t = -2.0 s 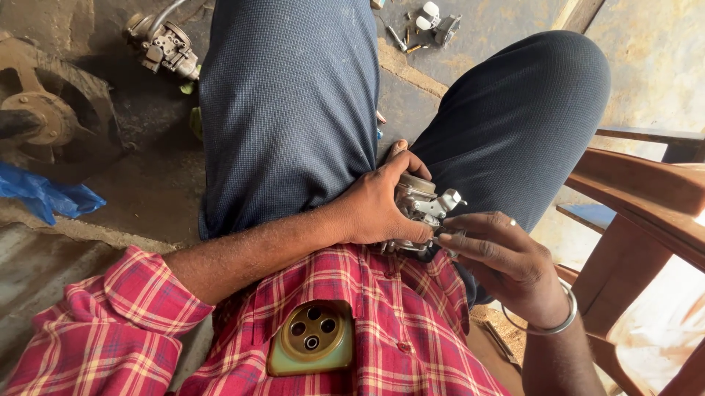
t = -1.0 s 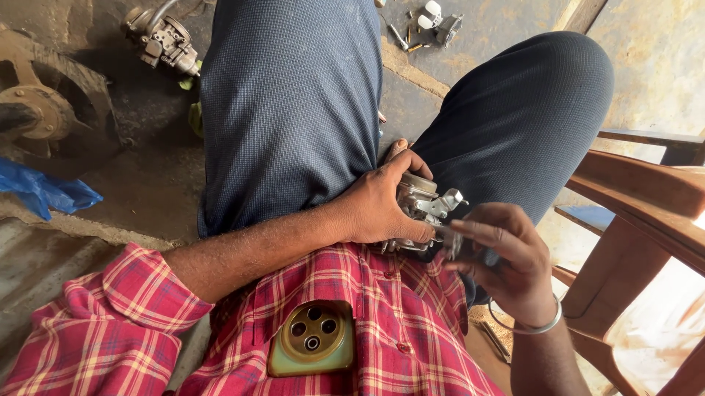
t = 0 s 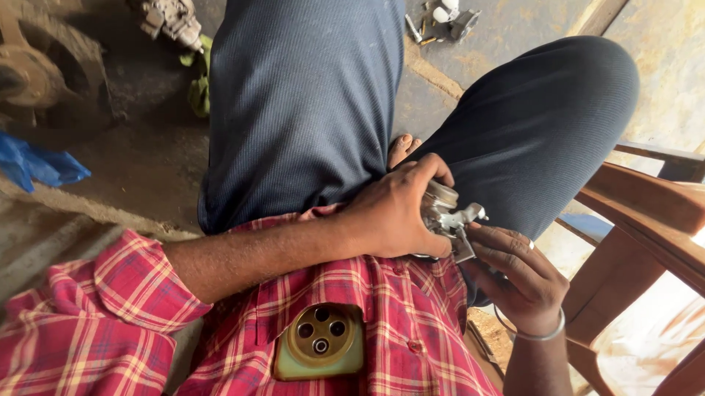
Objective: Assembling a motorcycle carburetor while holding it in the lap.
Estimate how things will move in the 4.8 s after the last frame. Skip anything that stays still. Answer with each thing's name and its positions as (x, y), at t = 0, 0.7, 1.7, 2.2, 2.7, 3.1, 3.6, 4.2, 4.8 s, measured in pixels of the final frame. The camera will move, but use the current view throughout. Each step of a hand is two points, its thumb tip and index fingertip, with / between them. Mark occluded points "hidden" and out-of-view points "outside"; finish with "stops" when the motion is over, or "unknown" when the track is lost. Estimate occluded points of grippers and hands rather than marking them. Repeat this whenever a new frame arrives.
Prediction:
right hand: (459, 261)/(473, 244) (464, 273)/(472, 243) (453, 276)/(481, 237) (439, 273)/(472, 227) (450, 273)/(471, 231) (449, 265)/(483, 227) (444, 263)/(481, 232) (445, 270)/(467, 239) (569, 278)/(526, 260)

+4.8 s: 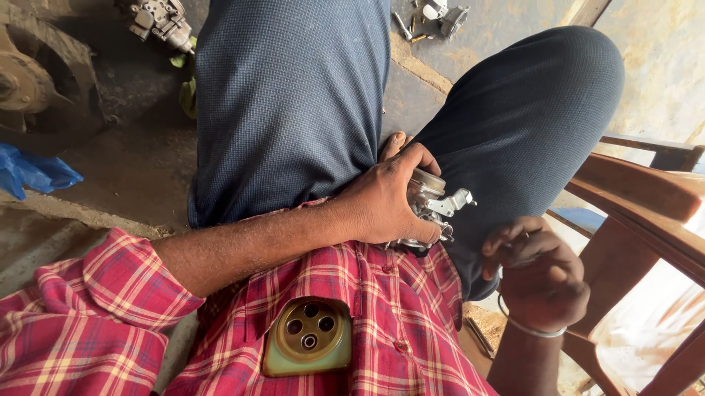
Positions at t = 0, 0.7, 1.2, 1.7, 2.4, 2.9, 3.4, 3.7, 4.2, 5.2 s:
silver carburetor body: (427, 206) (423, 206) (423, 213) (424, 209) (412, 205) (408, 192) (408, 186) (412, 183) (412, 183) (415, 190)
left hand: (433, 239)/(431, 169) (431, 240)/(429, 169) (430, 253)/(435, 181) (428, 249)/(435, 178) (426, 217)/(422, 162) (413, 251)/(406, 220) (413, 232)/(406, 215) (416, 220)/(409, 211) (418, 222)/(411, 213) (418, 236)/(414, 220)
right hand: (561, 271)/(517, 253) (440, 253)/(447, 221) (431, 262)/(443, 237) (446, 255)/(439, 232) (435, 253)/(426, 237) (417, 242)/(424, 214) (414, 241)/(424, 213) (417, 245)/(428, 203) (430, 214)/(431, 200) (432, 221)/(427, 231)

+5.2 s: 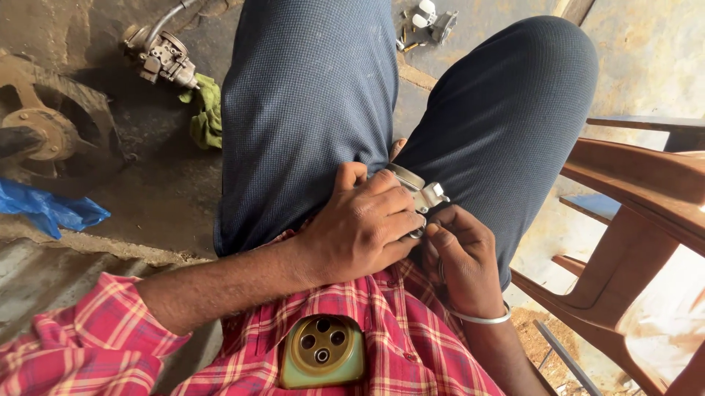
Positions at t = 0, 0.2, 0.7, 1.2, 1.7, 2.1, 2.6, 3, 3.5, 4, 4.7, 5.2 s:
small metal throttle cam: hidden hidden (455, 246) (462, 233) (448, 227) (427, 230) (417, 234) stops
right hand: (434, 225)/(431, 236) (442, 233)/(435, 233) (468, 270)/(462, 225) (478, 252)/(466, 211) (455, 241)/(467, 209) (441, 233)/(443, 214) (432, 239)/(436, 220) (425, 244)/(428, 223) (422, 255)/(435, 225) (427, 250)/(435, 224) (425, 250)/(435, 227) (429, 245)/(438, 223)

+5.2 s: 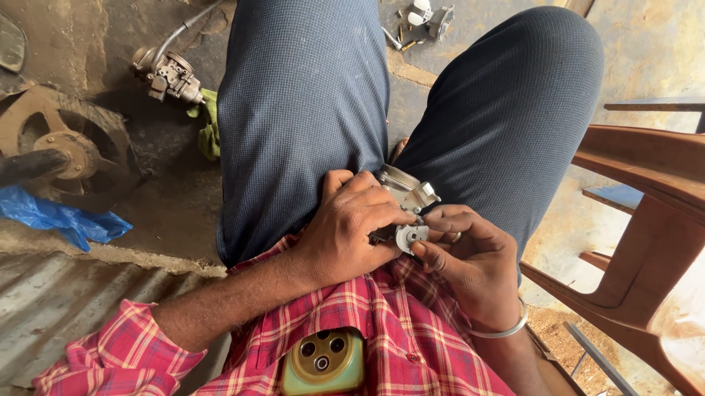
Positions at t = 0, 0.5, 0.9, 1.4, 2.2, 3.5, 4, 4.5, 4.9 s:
silver carburetor body: (404, 198) (410, 194) (410, 193) (411, 194) (413, 196) (416, 206) (413, 207) stops
small metal throttle cam: (411, 238) (413, 238) (413, 238) (415, 237) (483, 230) (419, 242) (436, 243) (452, 243) (447, 243)
left hand: (410, 247)/(409, 222) (412, 244)/(414, 218) (415, 246)/(413, 221) (418, 249)/(413, 223) (418, 243)/(421, 224) (420, 249)/(411, 232) (412, 247)/(419, 232) (411, 248)/(415, 233) (407, 250)/(407, 237)
right hand: (425, 249)/(432, 227) (424, 252)/(432, 234) (426, 251)/(435, 220) (432, 256)/(439, 238) (488, 244)/(488, 211) (435, 245)/(426, 230) (461, 253)/(480, 252) (421, 235)/(423, 236) (418, 235)/(422, 242)

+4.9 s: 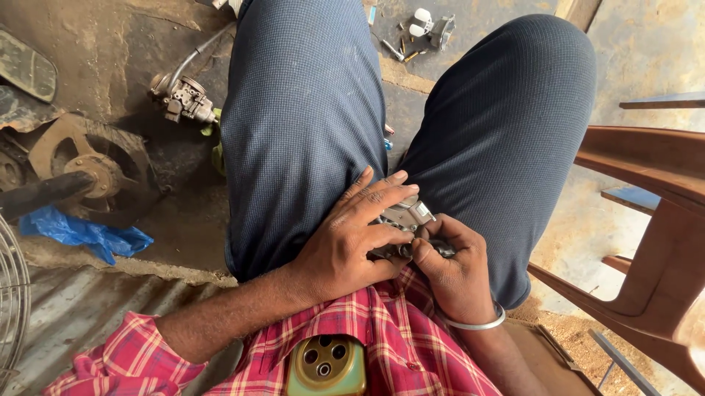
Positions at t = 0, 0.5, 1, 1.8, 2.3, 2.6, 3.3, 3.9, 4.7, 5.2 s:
small metal throttle cam: (443, 250) (445, 244) (444, 244) (453, 251) (454, 248) (454, 249) (473, 240) (431, 242) (410, 244) (408, 243)
left hand: (401, 258)/(400, 245) (402, 258)/(398, 242) (410, 253)/(398, 238) (408, 261)/(396, 237) (411, 252)/(400, 232) (405, 248)/(401, 228) (408, 251)/(402, 236) (407, 249)/(403, 233) (407, 253)/(397, 236) (406, 251)/(397, 236)
right hand: (413, 243)/(419, 249) (417, 236)/(423, 242) (413, 234)/(416, 239) (427, 237)/(421, 244) (427, 232)/(422, 238) (423, 234)/(423, 243) (485, 248)/(473, 212) (448, 248)/(445, 222) (427, 251)/(428, 239) (421, 248)/(426, 236)

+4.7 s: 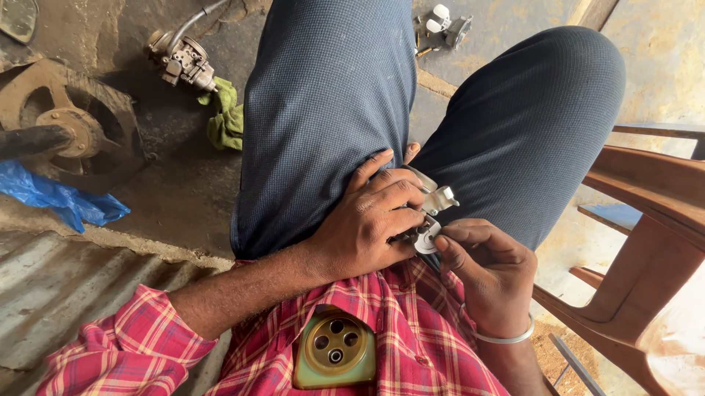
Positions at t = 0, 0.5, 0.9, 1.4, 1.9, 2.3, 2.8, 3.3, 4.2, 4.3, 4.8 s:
silver carburetor body: (427, 200) (427, 200) (426, 199) (424, 200) (423, 198) (423, 200) (423, 202) (419, 195) (407, 206) (410, 210) (403, 207)
small metal throttle cam: (427, 236) (427, 235) (425, 235) (425, 238) (421, 235) (421, 234) (418, 235) (413, 229) (395, 250) (394, 252) (386, 248)
left hand: (425, 245)/(417, 227) (423, 243)/(417, 227) (422, 244)/(417, 225) (423, 245)/(415, 228) (424, 245)/(414, 224) (416, 240)/(411, 226) (412, 242)/(410, 226) (413, 239)/(413, 221) (393, 260)/(391, 238) (395, 273)/(393, 241) (395, 274)/(379, 237)
right hand: (444, 245)/(447, 233) (440, 241)/(446, 230) (438, 242)/(444, 232) (441, 242)/(443, 235) (434, 236)/(437, 228) (440, 236)/(444, 214) (418, 262)/(430, 222) (412, 245)/(424, 212) (405, 262)/(413, 234) (405, 262)/(415, 231) (397, 263)/(405, 238)

